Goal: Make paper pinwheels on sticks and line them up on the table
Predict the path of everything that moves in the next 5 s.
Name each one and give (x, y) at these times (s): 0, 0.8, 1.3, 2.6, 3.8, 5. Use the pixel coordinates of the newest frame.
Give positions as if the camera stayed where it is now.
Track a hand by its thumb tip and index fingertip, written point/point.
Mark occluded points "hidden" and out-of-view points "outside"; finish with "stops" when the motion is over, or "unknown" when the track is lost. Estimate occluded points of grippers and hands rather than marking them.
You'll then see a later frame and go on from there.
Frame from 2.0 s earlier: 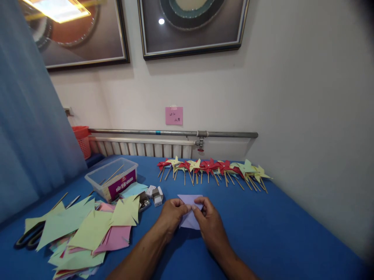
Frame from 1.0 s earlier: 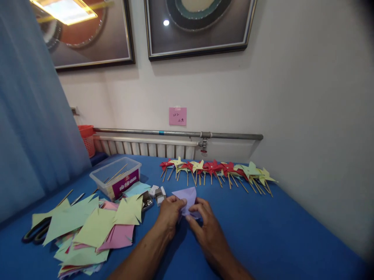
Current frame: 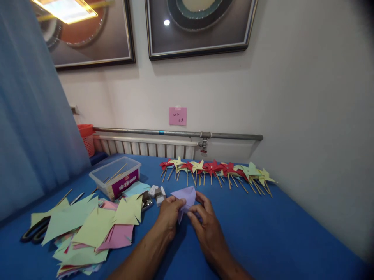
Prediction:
purple paper pinwheel: (186, 201) (192, 205) (193, 203) (187, 205) (194, 206) (195, 214)
left hand: (188, 199)/(181, 202) (195, 204)/(188, 207) (199, 205)/(189, 210) (192, 206)/(187, 208) (195, 205)/(188, 210) (188, 207)/(194, 211)
right hand: (190, 212)/(187, 213) (195, 209)/(196, 212) (195, 208)/(197, 211) (193, 209)/(188, 210) (191, 205)/(190, 202) (192, 210)/(191, 214)

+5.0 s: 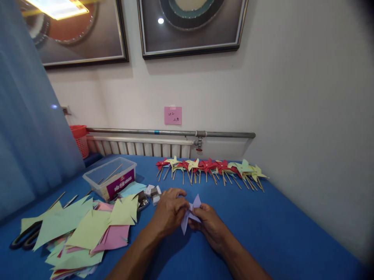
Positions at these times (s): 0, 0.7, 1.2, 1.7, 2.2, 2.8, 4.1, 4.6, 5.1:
left hand: (184, 205)/(190, 209) (182, 202)/(187, 205) (191, 203)/(183, 208) (189, 206)/(182, 207) (189, 206)/(182, 208) (184, 203)/(179, 208) (142, 199)/(145, 202) (143, 195)/(144, 196) (143, 193)/(142, 200)

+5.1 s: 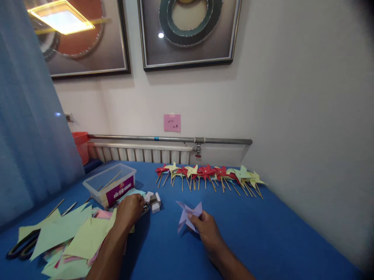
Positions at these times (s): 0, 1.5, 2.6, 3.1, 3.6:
left hand: (142, 200)/(141, 207) (186, 215)/(186, 214) (188, 213)/(186, 218) (187, 214)/(182, 215) (186, 215)/(181, 216)

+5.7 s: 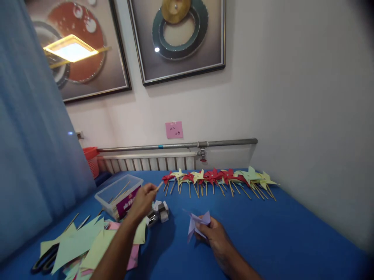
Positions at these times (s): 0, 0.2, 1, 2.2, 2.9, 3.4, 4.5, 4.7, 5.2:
thin wooden stick: (157, 189) (179, 209) (187, 224) hidden hidden hidden (190, 225) stops
left hand: (155, 191)/(157, 194) (181, 210)/(179, 216) (193, 223)/(189, 226) stops

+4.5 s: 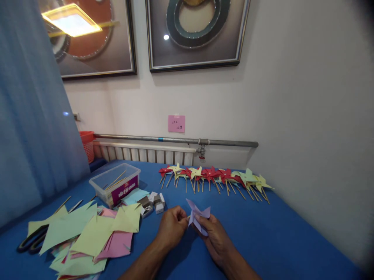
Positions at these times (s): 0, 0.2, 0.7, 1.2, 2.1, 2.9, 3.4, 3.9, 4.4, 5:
purple paper pinwheel: (198, 215) (197, 215) (198, 216) (198, 215) (205, 209) (198, 199) (205, 178) (213, 170) stops
thin wooden stick: (188, 219) (187, 219) (188, 219) (189, 219) (192, 220) (189, 213) (206, 188) (218, 183) (219, 182) hidden
left hand: (189, 218)/(185, 222) (188, 218)/(185, 222) (188, 219)/(185, 223) (188, 219)/(186, 223) (184, 223)/(186, 226) (178, 218)/(180, 222) (197, 192)/(199, 196) (214, 185)/(210, 187) (184, 223)/(187, 229) (178, 218)/(180, 220)
right hand: (194, 213)/(194, 212) (193, 213)/(194, 212) (194, 213)/(193, 212) (194, 211)/(195, 211) (203, 207)/(206, 209) (216, 197)/(211, 203) (195, 211)/(193, 222) (214, 202)/(210, 211) (201, 206)/(199, 214) (187, 218)/(187, 201)

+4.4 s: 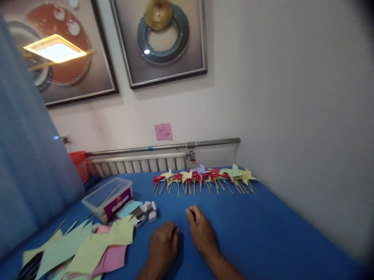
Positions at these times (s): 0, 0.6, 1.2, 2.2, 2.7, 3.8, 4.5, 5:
yellow slit paper square: (122, 232) (122, 232) (122, 232) (122, 232) (122, 232) hidden (181, 217) (179, 217)
left hand: (174, 227)/(179, 232) (169, 223)/(172, 225) (168, 215)/(163, 197) (173, 219)/(164, 199) (170, 219)/(166, 228) (131, 229)/(130, 214) (169, 204)/(169, 204) (171, 210)/(169, 212)
right hand: (187, 208)/(187, 215) (177, 222)/(177, 205) (176, 219)/(185, 195) (177, 219)/(190, 195) (181, 214)/(185, 224) (168, 223)/(166, 217) (183, 209)/(179, 207) (178, 213)/(175, 211)

